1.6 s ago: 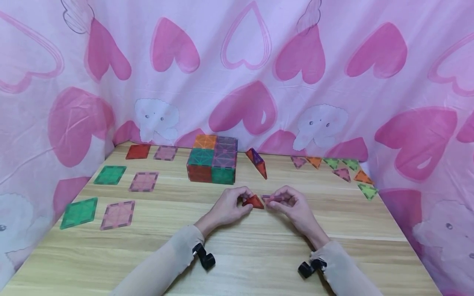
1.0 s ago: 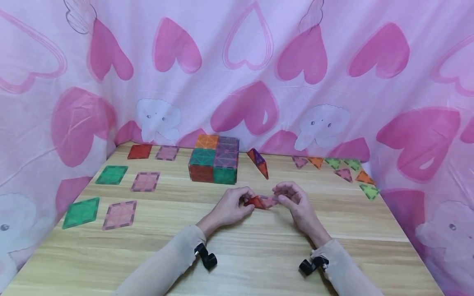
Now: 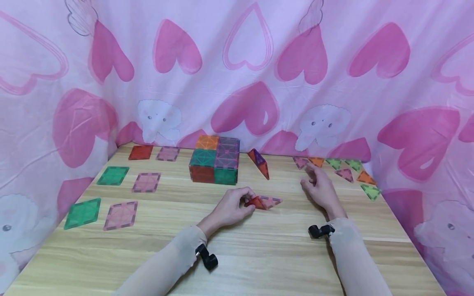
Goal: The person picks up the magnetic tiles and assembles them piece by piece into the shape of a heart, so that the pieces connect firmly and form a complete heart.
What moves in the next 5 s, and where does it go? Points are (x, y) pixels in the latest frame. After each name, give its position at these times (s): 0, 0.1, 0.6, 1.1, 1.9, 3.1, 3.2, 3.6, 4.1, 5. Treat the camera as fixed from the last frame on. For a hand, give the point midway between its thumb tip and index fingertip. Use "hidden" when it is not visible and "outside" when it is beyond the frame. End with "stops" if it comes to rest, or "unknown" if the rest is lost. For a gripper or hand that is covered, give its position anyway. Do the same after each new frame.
red triangle tile: (257, 203) (257, 203) (257, 203) (257, 203) (257, 203) (297, 194) (297, 191) (286, 175) (273, 157) (271, 157)
pink triangle tile: (270, 201) (270, 201) (270, 202) (270, 202) (269, 203) (309, 198) (309, 196) (296, 180) (280, 162) (280, 162)
pink triangle tile: (301, 162) (301, 163) (300, 175) (300, 187) (280, 207) (317, 209) (316, 207) (301, 191) (283, 170) (284, 171)
right hand: (307, 172) (306, 172) (302, 180) (303, 184) (281, 212) (324, 215) (322, 214) (307, 196) (288, 176) (320, 162)

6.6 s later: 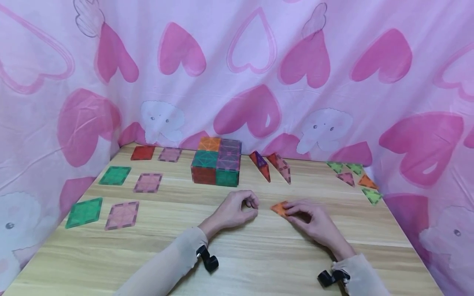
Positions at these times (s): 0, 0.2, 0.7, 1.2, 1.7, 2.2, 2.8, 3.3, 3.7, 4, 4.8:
orange triangle tile: (280, 209) (270, 214) (267, 218) (267, 219) (260, 211) stops
lime green triangle tile: (373, 196) (373, 196) (373, 196) (373, 196) (368, 195) (361, 201) (316, 201) (280, 209) (274, 209) stops
left hand: (258, 210) (261, 213) (266, 216) (269, 214) (263, 211) (259, 215) stops
right hand: (288, 219) (278, 223) (289, 212) (365, 194) (373, 202) (359, 201) (309, 204) (274, 212) (271, 213) (271, 213) (355, 180)

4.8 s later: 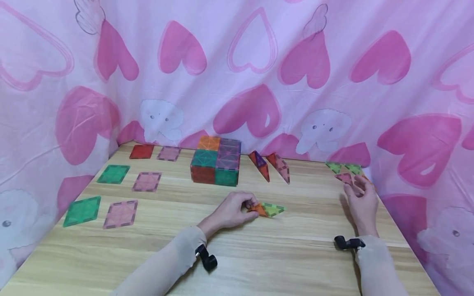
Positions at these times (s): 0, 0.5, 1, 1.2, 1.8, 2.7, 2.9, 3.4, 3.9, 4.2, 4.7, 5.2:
orange triangle tile: (259, 210) (260, 211) (259, 211) (259, 210) (259, 210) (259, 210) (260, 210) (276, 210) (320, 195) (319, 188) (298, 167) (293, 161)
lime green triangle tile: (272, 210) (272, 210) (272, 209) (272, 209) (272, 209) (272, 210) (272, 210) (290, 209) (335, 197) (332, 192) (308, 170) (302, 165)
pink triangle tile: (344, 178) (344, 179) (335, 189) (332, 191) (317, 200) (284, 214) (284, 214) (300, 213) (343, 206) (338, 202) (312, 181) (305, 174)
right hand: (354, 180) (349, 185) (337, 192) (333, 193) (316, 201) (283, 220) (285, 220) (302, 216) (348, 209) (343, 205) (315, 182) (310, 175)

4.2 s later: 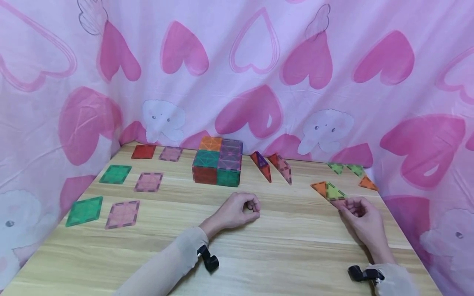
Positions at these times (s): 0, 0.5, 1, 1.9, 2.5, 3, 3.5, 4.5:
orange triangle tile: (321, 188) (300, 167) (295, 162) stops
lime green triangle tile: (334, 192) (310, 170) (304, 165) stops
pink triangle tile: (340, 203) (314, 181) (308, 175) stops
lime green triangle tile: (337, 168) (337, 168) (337, 168) (335, 167) (334, 183) (310, 203) (274, 219) (272, 221)
right hand: (346, 206) (318, 183) (312, 176) (339, 174) (338, 188) (317, 208) (281, 222) (374, 186)

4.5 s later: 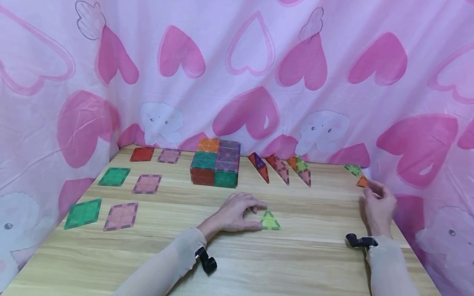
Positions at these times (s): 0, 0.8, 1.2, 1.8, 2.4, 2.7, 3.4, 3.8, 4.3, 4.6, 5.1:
lime green triangle tile: (270, 221) (265, 220) (260, 212) stops
orange triangle tile: (362, 183) (361, 182) (357, 189) (353, 195) (313, 197) (295, 204) (276, 212) stops
left hand: (266, 218) (264, 219) (259, 213) (257, 216) stops
right hand: (371, 185) (366, 188) (357, 193) (351, 191) (317, 199) (298, 207) (277, 214) (292, 202) (347, 180) (361, 177) (355, 177)

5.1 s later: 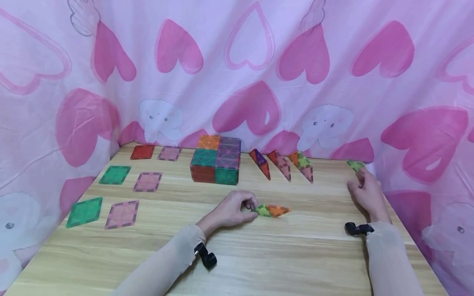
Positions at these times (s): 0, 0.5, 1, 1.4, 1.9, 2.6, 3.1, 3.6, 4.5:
lime green triangle tile: (356, 166) (351, 176) (349, 189) (317, 201) (294, 214) stops
right hand: (358, 174) (353, 181) (348, 187) (319, 205) (294, 219) (289, 219) stops

